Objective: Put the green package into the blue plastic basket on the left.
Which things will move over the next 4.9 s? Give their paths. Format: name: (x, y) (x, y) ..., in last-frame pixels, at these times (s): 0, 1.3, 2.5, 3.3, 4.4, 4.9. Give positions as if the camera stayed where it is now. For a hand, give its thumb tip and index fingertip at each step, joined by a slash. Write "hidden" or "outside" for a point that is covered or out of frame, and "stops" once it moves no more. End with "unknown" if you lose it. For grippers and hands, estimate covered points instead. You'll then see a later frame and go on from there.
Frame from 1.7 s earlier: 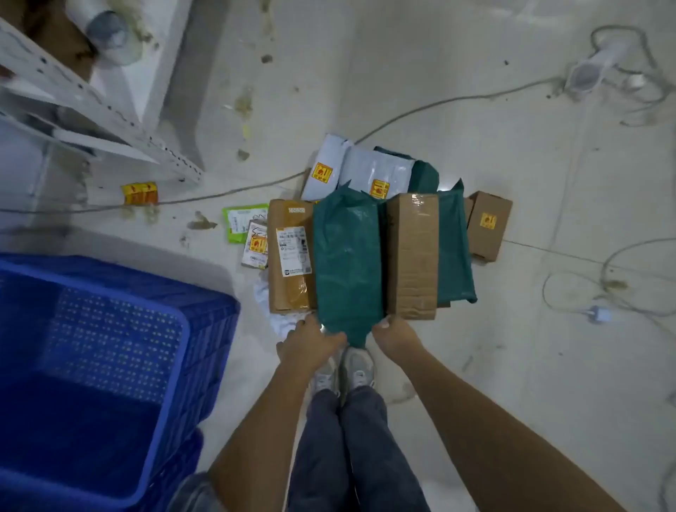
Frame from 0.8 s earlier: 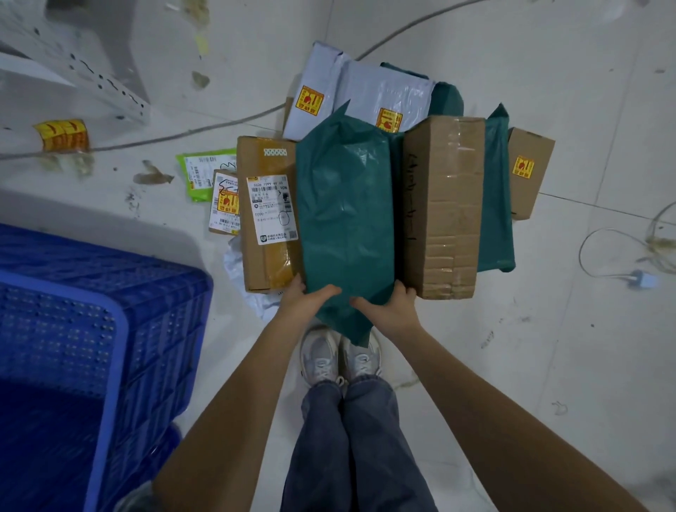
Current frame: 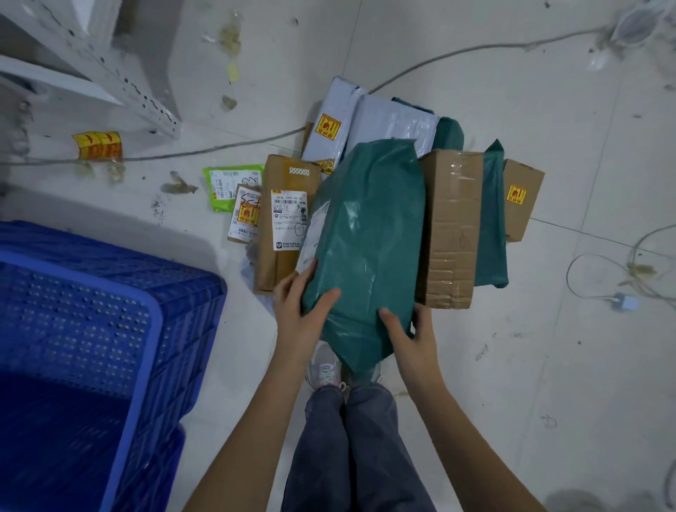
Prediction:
thick green plastic package: (364, 248) (358, 215) (315, 156) (51, 420) outside (23, 495)
left hand: (343, 288)/(317, 259) (347, 309)/(259, 269) (210, 313)/(207, 240) outside outside outside
right hand: (382, 311)/(395, 300) (388, 286)/(341, 284) (459, 136)/(518, 65) (60, 461)/(78, 377) outside outside

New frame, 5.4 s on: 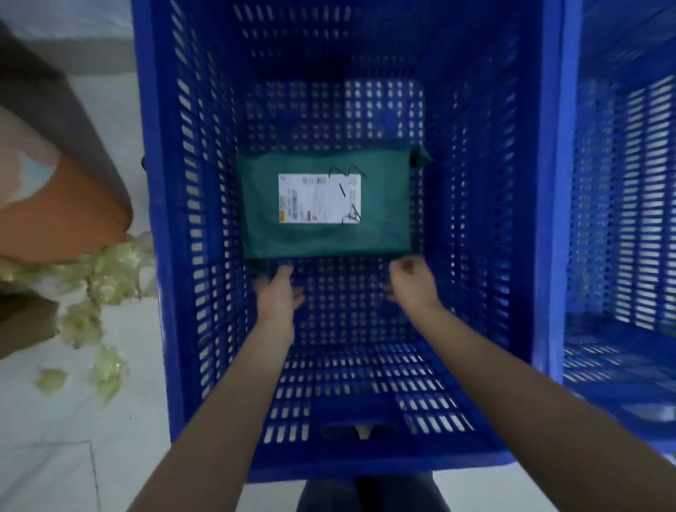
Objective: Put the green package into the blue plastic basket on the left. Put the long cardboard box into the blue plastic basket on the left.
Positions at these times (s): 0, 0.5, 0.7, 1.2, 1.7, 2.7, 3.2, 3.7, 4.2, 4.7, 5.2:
thick green plastic package: (327, 204) (320, 145) (316, 109) stops
left hand: (284, 265)/(269, 275) (263, 173)/(280, 191) (255, 138)/(268, 154) (321, 271)/(317, 278) (427, 356)/(420, 363) outside outside outside outside outside outside
right hand: (394, 262)/(396, 262) (363, 182)/(355, 179) (359, 150)/(352, 149) (378, 288)/(376, 279) (610, 462)/(598, 461) outside outside outside outside outside outside

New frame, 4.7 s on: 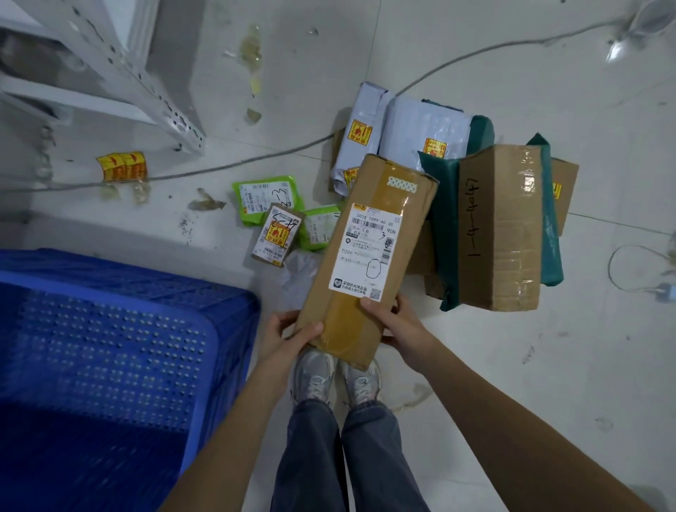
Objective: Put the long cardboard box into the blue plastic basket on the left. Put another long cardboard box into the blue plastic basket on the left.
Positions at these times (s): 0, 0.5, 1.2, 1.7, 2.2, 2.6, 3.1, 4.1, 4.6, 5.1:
long cardboard box with yellow tape: (367, 260) (325, 286) (143, 397) outside outside outside outside outside stops
left hand: (325, 325)/(305, 316) (307, 309)/(285, 285) (69, 482)/(96, 440) outside outside outside outside outside (292, 490)/(287, 504) (465, 371)/(464, 385)
right hand: (359, 301)/(377, 284) (333, 344)/(344, 299) (131, 484)/(171, 408) outside outside outside outside outside (488, 492)/(486, 497) (543, 402)/(543, 397)

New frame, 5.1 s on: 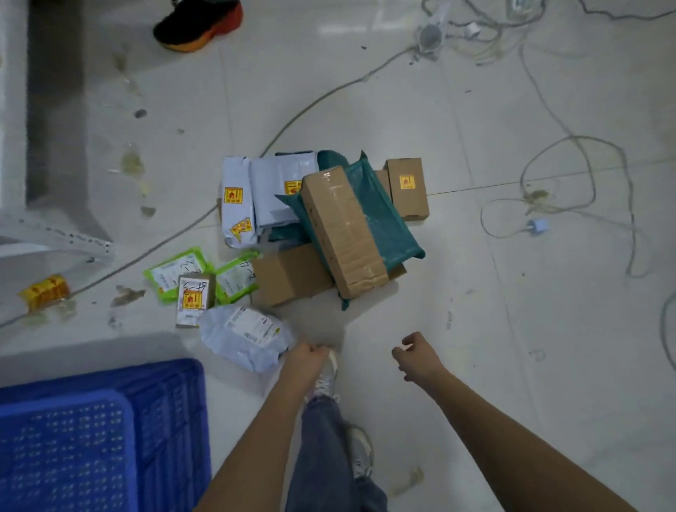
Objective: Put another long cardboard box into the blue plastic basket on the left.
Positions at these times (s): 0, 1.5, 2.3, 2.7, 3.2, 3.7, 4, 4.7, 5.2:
long cardboard box with fragile sticker: (344, 231) (329, 246) (297, 281) (224, 356) outside outside outside outside outside
left hand: (327, 350)/(318, 360) (314, 263)/(325, 264) (300, 294)/(295, 289) (235, 396)/(223, 379) outside outside outside outside outside
right hand: (394, 351)/(402, 347) (336, 249)/(348, 253) (318, 297)/(327, 287) (246, 378)/(255, 351) outside outside outside outside outside

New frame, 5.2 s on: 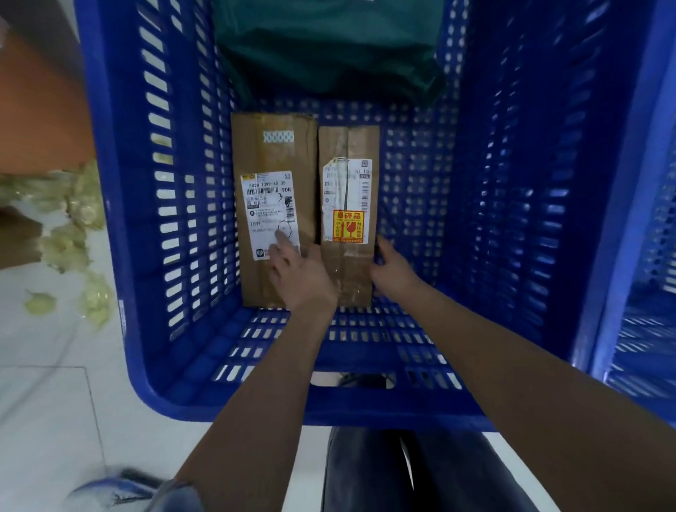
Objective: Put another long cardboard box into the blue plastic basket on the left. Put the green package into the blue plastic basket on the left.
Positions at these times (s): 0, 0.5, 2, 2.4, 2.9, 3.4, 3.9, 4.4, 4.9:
left hand: (326, 275)/(312, 248) (342, 302)/(326, 274) outside outside outside outside outside outside outside
right hand: (358, 259)/(367, 229) (369, 289)/(377, 269) outside outside outside outside outside outside outside

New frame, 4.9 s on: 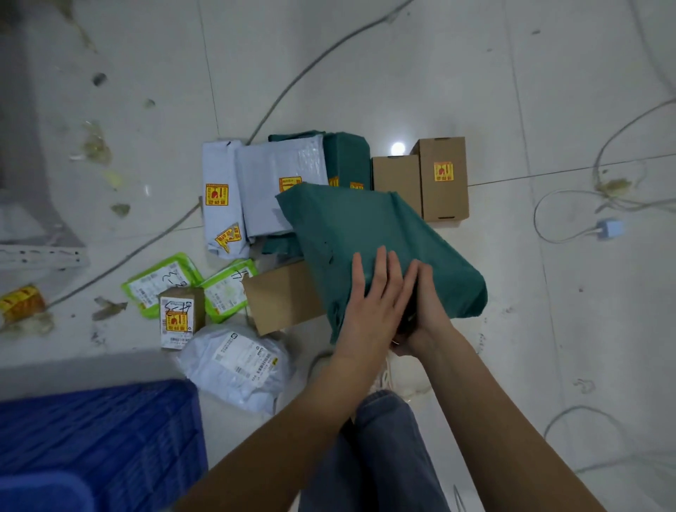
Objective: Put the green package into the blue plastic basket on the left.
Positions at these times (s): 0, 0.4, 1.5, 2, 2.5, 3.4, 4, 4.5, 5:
flat green plastic package: (375, 248) (392, 271) (155, 374) outside outside outside outside outside outside
left hand: (387, 317)/(398, 256) (383, 307)/(391, 226) (55, 500)/(55, 475) outside outside outside outside outside outside
right hand: (415, 264)/(387, 278) (435, 295)/(415, 298) (205, 399)/(247, 332) outside outside outside outside outside outside

